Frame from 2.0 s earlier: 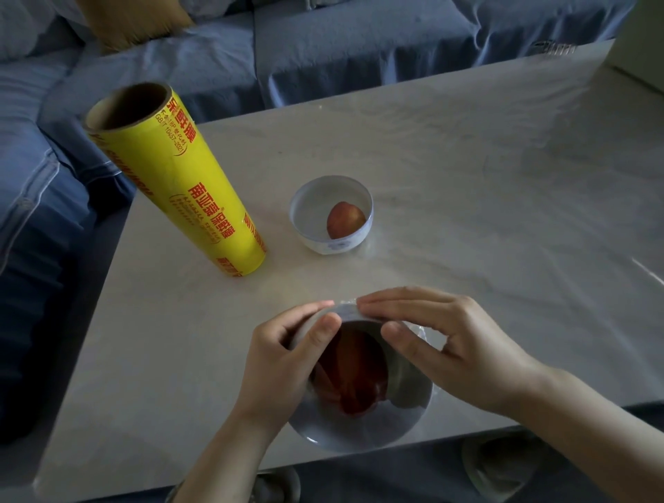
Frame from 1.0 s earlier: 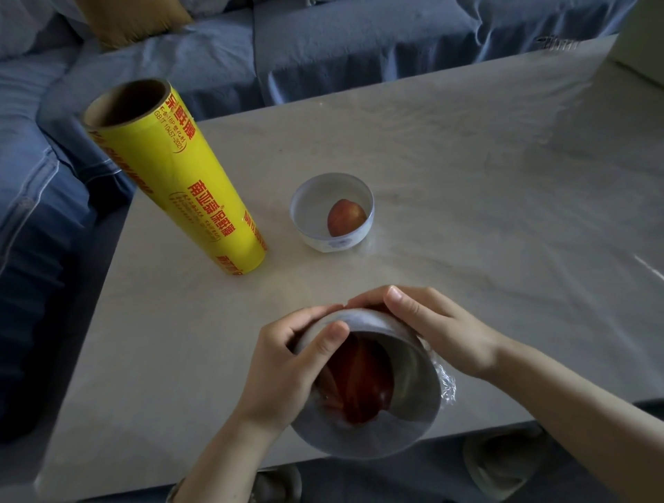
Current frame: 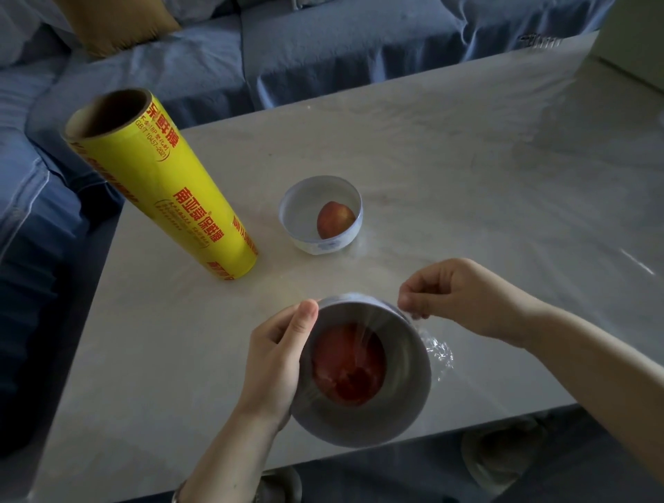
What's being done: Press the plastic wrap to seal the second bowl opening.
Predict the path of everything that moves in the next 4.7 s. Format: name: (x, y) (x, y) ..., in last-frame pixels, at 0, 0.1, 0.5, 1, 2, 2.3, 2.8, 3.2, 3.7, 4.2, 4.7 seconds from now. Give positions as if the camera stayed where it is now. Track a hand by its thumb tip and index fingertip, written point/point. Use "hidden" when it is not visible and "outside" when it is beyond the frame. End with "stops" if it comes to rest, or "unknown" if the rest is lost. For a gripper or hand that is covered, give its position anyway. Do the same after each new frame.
larger plastic-wrapped bowl with red fruit: (359, 370) (356, 373) (357, 371) (352, 364) (377, 381) (377, 395) (378, 419) (384, 412) (383, 422) (390, 422) (392, 416)
left hand: (317, 301)/(334, 322) (317, 302)/(333, 327) (312, 307)/(339, 305) (303, 289)/(334, 308) (342, 296)/(373, 325) (351, 321)/(371, 329) (363, 334)/(380, 346) (378, 324)/(379, 344) (379, 340)/(381, 356) (390, 346)/(396, 341) (387, 347)/(394, 327)
right hand: (388, 303)/(397, 312) (393, 286)/(398, 300) (367, 286)/(371, 300) (408, 279)/(395, 277) (389, 322)/(388, 322) (392, 312)/(403, 341) (411, 332)/(418, 329) (433, 329)/(399, 308) (409, 296)/(392, 316) (396, 326)/(410, 329) (367, 322)/(377, 331)

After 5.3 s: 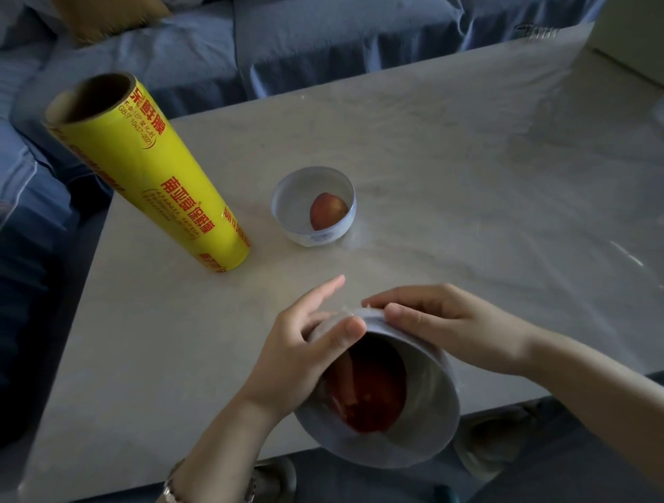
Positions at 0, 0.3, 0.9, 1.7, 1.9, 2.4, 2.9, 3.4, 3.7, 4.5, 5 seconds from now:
larger plastic-wrapped bowl with red fruit: (377, 389) (366, 395) (363, 394) (379, 367) (377, 376) (378, 380) (390, 388) (369, 355) (366, 358) (370, 348) (363, 357)
left hand: (365, 325)/(352, 273) (356, 326)/(343, 281) (356, 328)/(328, 269) (336, 283)/(368, 299) (340, 284)/(361, 307) (357, 319)/(359, 300) (350, 319)/(362, 302) (323, 291)/(340, 285) (319, 298)/(336, 291) (333, 272)/(357, 291) (340, 293)/(346, 283)
right hand: (377, 311)/(350, 320) (388, 275)/(336, 300) (390, 304)/(330, 316) (398, 300)/(386, 316) (403, 312)/(377, 309) (371, 281)/(390, 295) (377, 322)/(373, 322) (361, 309)/(339, 277) (363, 321)/(347, 308) (378, 279)/(373, 299) (380, 275)/(385, 304)

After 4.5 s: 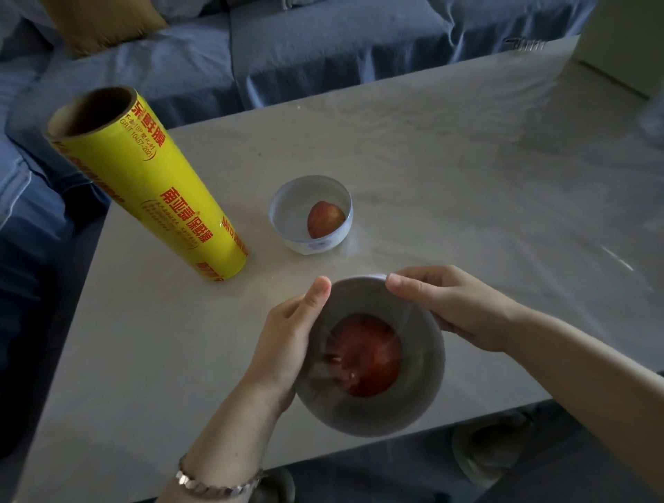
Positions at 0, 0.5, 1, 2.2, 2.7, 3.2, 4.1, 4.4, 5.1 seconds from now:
larger plastic-wrapped bowl with red fruit: (369, 356) (363, 365) (368, 387) (355, 386) (360, 377) (364, 381) (365, 386) (354, 386) (351, 397)
left hand: (332, 280)/(356, 299) (340, 302)/(345, 292) (339, 320)/(350, 308) (325, 325)/(337, 306) (315, 316)/(335, 312) (339, 298)/(363, 305) (335, 326)/(345, 303) (319, 324)/(332, 300) (323, 337)/(340, 308)
right hand: (377, 287)/(372, 307) (379, 282)/(384, 311) (368, 284)/(378, 295) (398, 271)/(389, 271) (365, 342)/(352, 330) (387, 323)/(378, 341) (366, 278)/(381, 303) (366, 293)/(373, 313) (380, 294)/(389, 308)

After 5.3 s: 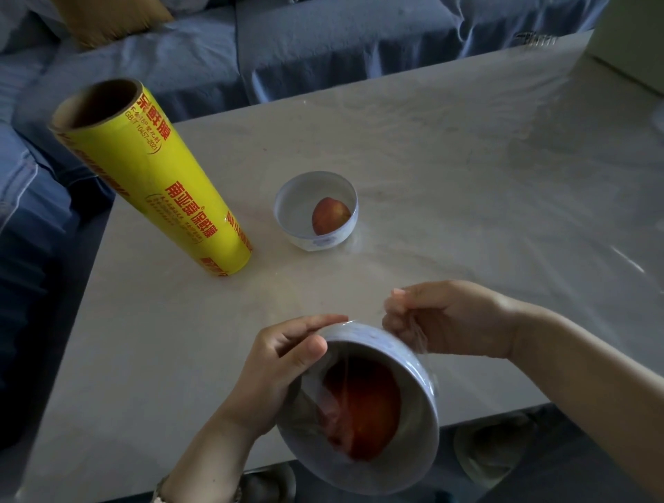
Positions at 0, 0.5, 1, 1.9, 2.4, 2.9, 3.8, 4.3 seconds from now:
larger plastic-wrapped bowl with red fruit: (358, 408) (362, 399) (368, 389) (355, 371) (367, 352) (374, 380) (374, 407) (373, 395)
left hand: (335, 342)/(350, 315) (337, 334)/(352, 309) (349, 338)/(359, 303) (316, 311)/(333, 297) (315, 284)/(341, 280) (332, 296)/(361, 318) (350, 319)/(372, 320) (344, 322)/(365, 307)
right hand: (385, 298)/(402, 312) (377, 301)/(380, 314) (366, 320)/(375, 322) (359, 292)/(329, 293) (406, 312)/(382, 310) (388, 301)/(383, 303) (376, 316)/(421, 340) (361, 284)/(373, 302)

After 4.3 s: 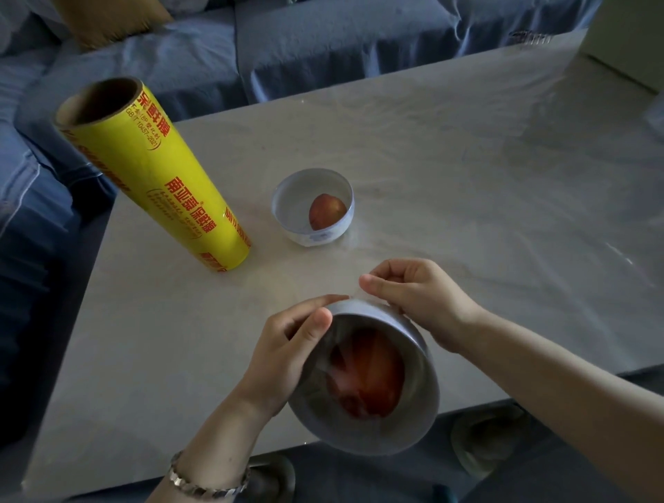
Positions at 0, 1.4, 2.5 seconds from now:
larger plastic-wrapped bowl with red fruit: (363, 378) (342, 363) (407, 236)
left hand: (335, 307)/(357, 295) (311, 303)/(314, 272) (303, 291)/(311, 298)
right hand: (354, 276)/(366, 292) (355, 296)/(326, 282) (440, 238)/(435, 242)

